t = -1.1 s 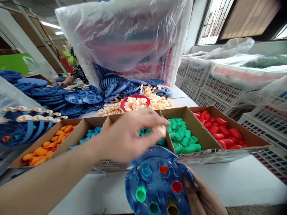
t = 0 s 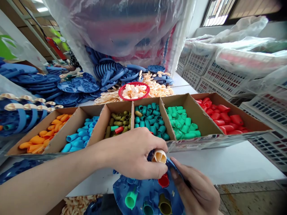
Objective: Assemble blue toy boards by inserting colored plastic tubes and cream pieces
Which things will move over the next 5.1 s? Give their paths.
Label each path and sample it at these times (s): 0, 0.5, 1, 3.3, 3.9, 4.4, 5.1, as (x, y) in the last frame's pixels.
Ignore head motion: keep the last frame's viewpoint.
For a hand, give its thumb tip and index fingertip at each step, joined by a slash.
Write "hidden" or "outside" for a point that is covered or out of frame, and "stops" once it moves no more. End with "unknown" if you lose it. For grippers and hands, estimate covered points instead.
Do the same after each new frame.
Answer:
blue round toy board with colored tubes: (148, 190) (157, 196) (160, 195) hidden hidden (170, 169) (161, 163)
cream plastic piece: (159, 157) hidden hidden hidden hidden (194, 150) (185, 149)
cream plastic piece: hidden hidden hidden (136, 155) (135, 154) (134, 153) (128, 157)
left hand: (163, 168)/(156, 166) (168, 170)/(162, 173) (163, 167)/(170, 171) (139, 163)/(139, 147) (143, 182)/(149, 169) (160, 189)/(159, 189) (172, 189)/(177, 193)
right hand: (175, 175)/(173, 160) (175, 166)/(175, 154) (177, 166)/(176, 153) unknown

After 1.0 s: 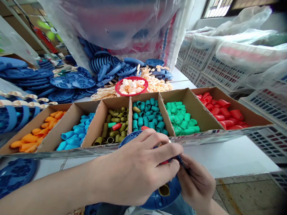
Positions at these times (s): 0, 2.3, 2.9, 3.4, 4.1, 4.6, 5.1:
blue round toy board with colored tubes: (159, 192) hidden hidden (169, 166) (160, 159) stops
cream plastic piece: hidden hidden hidden (194, 146) (184, 145) (186, 145) (180, 146)
cream plastic piece: hidden (134, 153) (133, 151) (132, 150) (126, 154) (125, 156) (124, 154)
left hand: (162, 165)/(169, 168) (137, 160)/(136, 145) (141, 180)/(147, 167) (159, 186)/(158, 186) (171, 186)/(176, 189) unknown

